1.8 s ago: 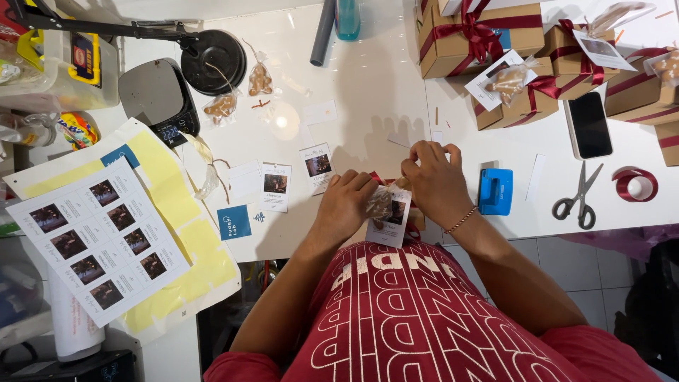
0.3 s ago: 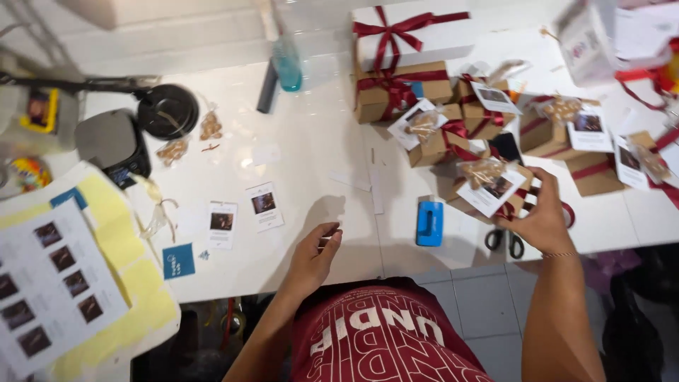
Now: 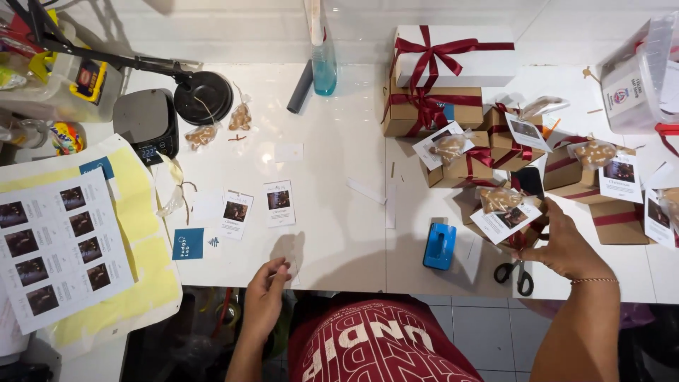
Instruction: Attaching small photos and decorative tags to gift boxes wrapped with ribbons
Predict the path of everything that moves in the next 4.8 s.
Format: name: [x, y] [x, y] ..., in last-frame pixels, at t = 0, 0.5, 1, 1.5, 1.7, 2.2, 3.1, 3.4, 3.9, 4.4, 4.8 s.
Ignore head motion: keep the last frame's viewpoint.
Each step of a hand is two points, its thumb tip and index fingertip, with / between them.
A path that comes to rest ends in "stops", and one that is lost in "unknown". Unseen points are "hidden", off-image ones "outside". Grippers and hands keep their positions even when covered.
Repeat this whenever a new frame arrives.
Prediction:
white gift box with red ribbon: [454, 55] [454, 55] [455, 49] [580, 58] [571, 83] hidden hidden hidden [514, 97] stops
brown gift box with red bow and blue sticker: [433, 112] [433, 112] [433, 112] [433, 112] [439, 109] [377, 113] [341, 228] stops
brown gift box with red bow and blue sticker: hidden hidden hidden [436, 60] [436, 60] [436, 60] [344, 106] [306, 134] [315, 131] stops
white photo tag card: [287, 152] [287, 152] [287, 152] [287, 152] [287, 152] [287, 152] [287, 152] [281, 159] [268, 174] [252, 193] [418, 293]
left hand: [283, 268]/[286, 259] [244, 291]/[247, 286] [289, 257]/[286, 254] [392, 153]/[395, 92] [403, 136]/[415, 70] [345, 147]/[335, 80] [306, 270]/[276, 214] [206, 242]/[202, 227] [185, 211]/[184, 201] [200, 147]/[191, 127] [205, 147]/[188, 126]
right hand: [511, 257]/[538, 198] [517, 109]/[544, 32] [468, 86]/[462, 20] [577, 97]/[594, 29] [570, 110]/[585, 56] unknown

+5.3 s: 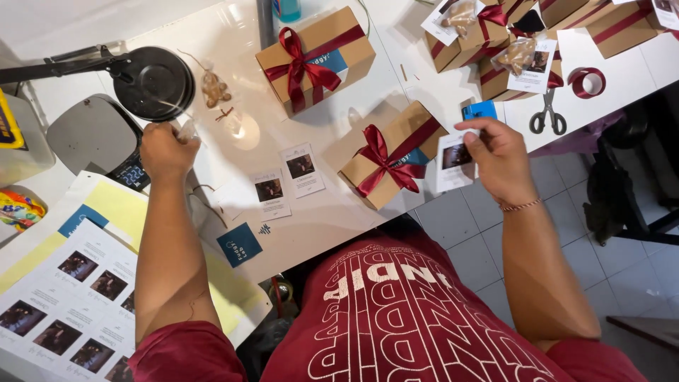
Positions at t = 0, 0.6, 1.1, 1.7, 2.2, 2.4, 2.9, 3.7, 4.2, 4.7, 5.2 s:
white photo tag card: [456, 160] [419, 147] [430, 143] [424, 139] [428, 147] [430, 146] [424, 145] [426, 142] [412, 144] [417, 146] [411, 142]
gingerbread cookie in clear bag: [185, 132] [361, 184] [425, 172] [442, 148] hidden hidden hidden hidden [421, 138] [424, 140] [415, 135]
left hand: [194, 145]/[174, 138] [379, 179]/[356, 171] [453, 172]/[434, 170] [431, 150]/[429, 139] [405, 155]/[393, 150] [404, 151]/[399, 154] [401, 149]/[398, 153] [424, 152]/[421, 151] [410, 156]/[396, 143] [405, 161]/[401, 156] [386, 163]/[386, 165]
right hand: [468, 138]/[460, 127] [403, 125]/[396, 110] [423, 156]/[418, 151] [453, 116]/[450, 116] [449, 134]/[451, 130] [442, 144]/[442, 143] [441, 146]/[440, 145] [426, 145]/[424, 146] [415, 163]/[398, 122] [429, 167]/[404, 133] [427, 163]/[402, 127]

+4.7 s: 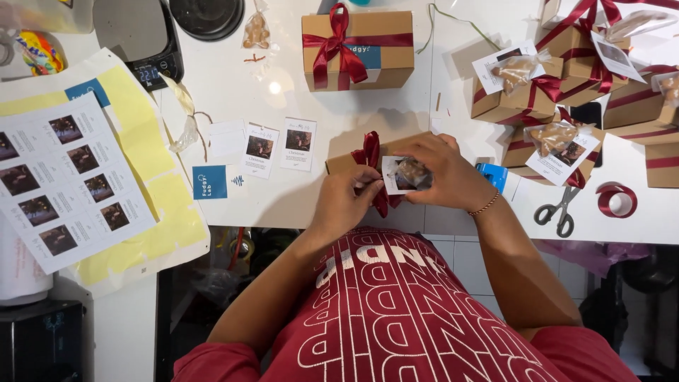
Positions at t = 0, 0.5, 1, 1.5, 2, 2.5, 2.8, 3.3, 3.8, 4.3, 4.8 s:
white photo tag card: [403, 175] [401, 169] [409, 163] [403, 175] [408, 165] [423, 163] [424, 161] [423, 159] [417, 161] [410, 163] [404, 165]
left hand: [381, 182]/[381, 176] [364, 175]/[363, 177] [362, 170]/[360, 162] [372, 158]/[373, 148] [357, 188]/[363, 175] [348, 160]/[358, 159] [360, 164]/[364, 164] [349, 169]/[351, 166] [361, 160]/[366, 159] [359, 162]/[357, 161] [343, 163]/[343, 164]
right hand: [402, 199]/[394, 155] [404, 196]/[397, 150] [369, 174]/[370, 166] [382, 179]/[377, 180] [380, 167]/[379, 166] [378, 176]/[377, 170] [380, 175]/[378, 170] [378, 176]/[373, 174] [383, 178]/[379, 163] [381, 174]/[374, 166] [432, 146]/[425, 132]

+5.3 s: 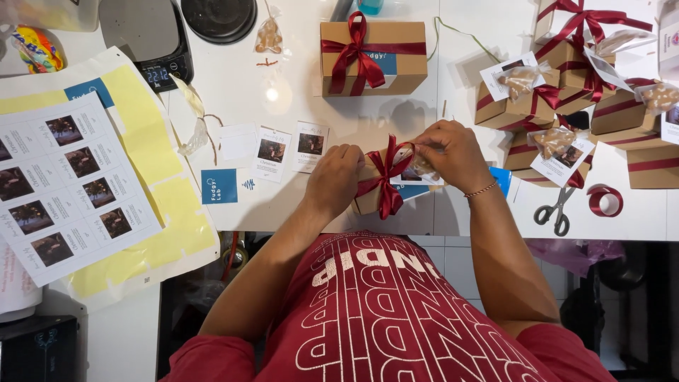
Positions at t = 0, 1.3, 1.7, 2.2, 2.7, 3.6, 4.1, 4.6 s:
left hand: [360, 163]/[358, 165] [381, 160]/[393, 154] [383, 167]/[394, 162] [375, 156]/[372, 152] [383, 170]/[378, 158] [378, 166]/[379, 162] [378, 167]/[384, 166] [376, 167]/[383, 167]
right hand: [414, 146]/[414, 145] [400, 153]/[397, 148] [383, 165]/[378, 160] [381, 168]/[376, 162] [383, 167]/[382, 161] [392, 159]/[395, 161] [390, 174]/[396, 175] [387, 167]/[397, 167]

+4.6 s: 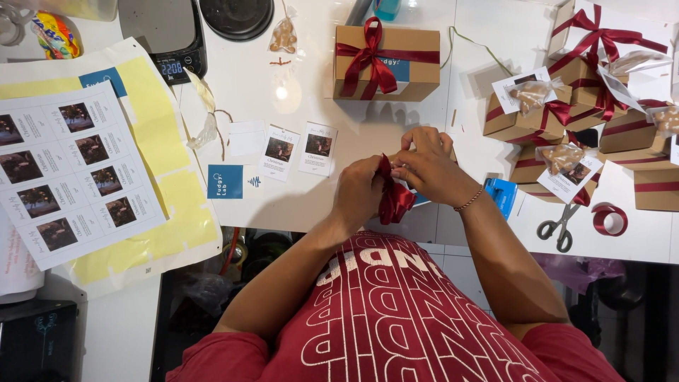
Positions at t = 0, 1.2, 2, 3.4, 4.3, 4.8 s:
left hand: [382, 172]/[389, 173] [379, 170]/[387, 173] [376, 177]/[378, 177] [389, 167]/[383, 150] [390, 173]/[396, 158] [385, 170]/[376, 148]
right hand: [392, 173]/[402, 173] [395, 171]/[397, 169] [409, 163]/[412, 156] [401, 157]/[400, 154] [398, 158]/[396, 159] [394, 162]/[392, 163]

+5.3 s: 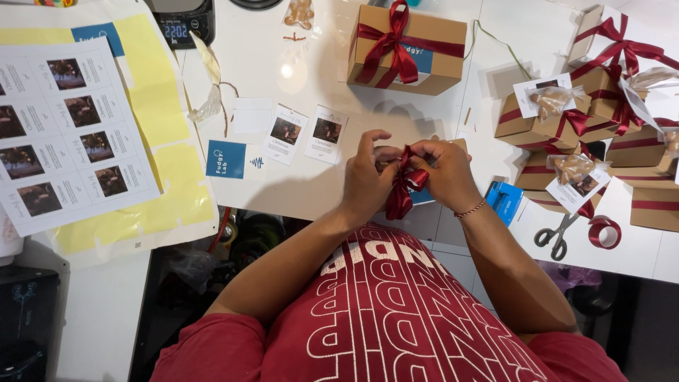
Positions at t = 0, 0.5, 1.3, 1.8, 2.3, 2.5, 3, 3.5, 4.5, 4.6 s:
left hand: [399, 162]/[390, 140] [400, 161]/[391, 133] [405, 165]/[401, 148] [399, 163]/[393, 150] [398, 162]/[393, 151] [399, 163]/[394, 152] [394, 161]/[400, 161] [392, 163]/[395, 165] [400, 226]/[414, 159] [404, 222]/[434, 160]
right hand: [408, 155]/[404, 160] [407, 165]/[403, 159] [402, 165]/[405, 164] [402, 165]/[407, 164] [400, 165]/[401, 162] [404, 166]/[405, 165] [405, 168]/[406, 159] [406, 160]/[407, 157] [442, 206]/[430, 127] [438, 207]/[432, 130]

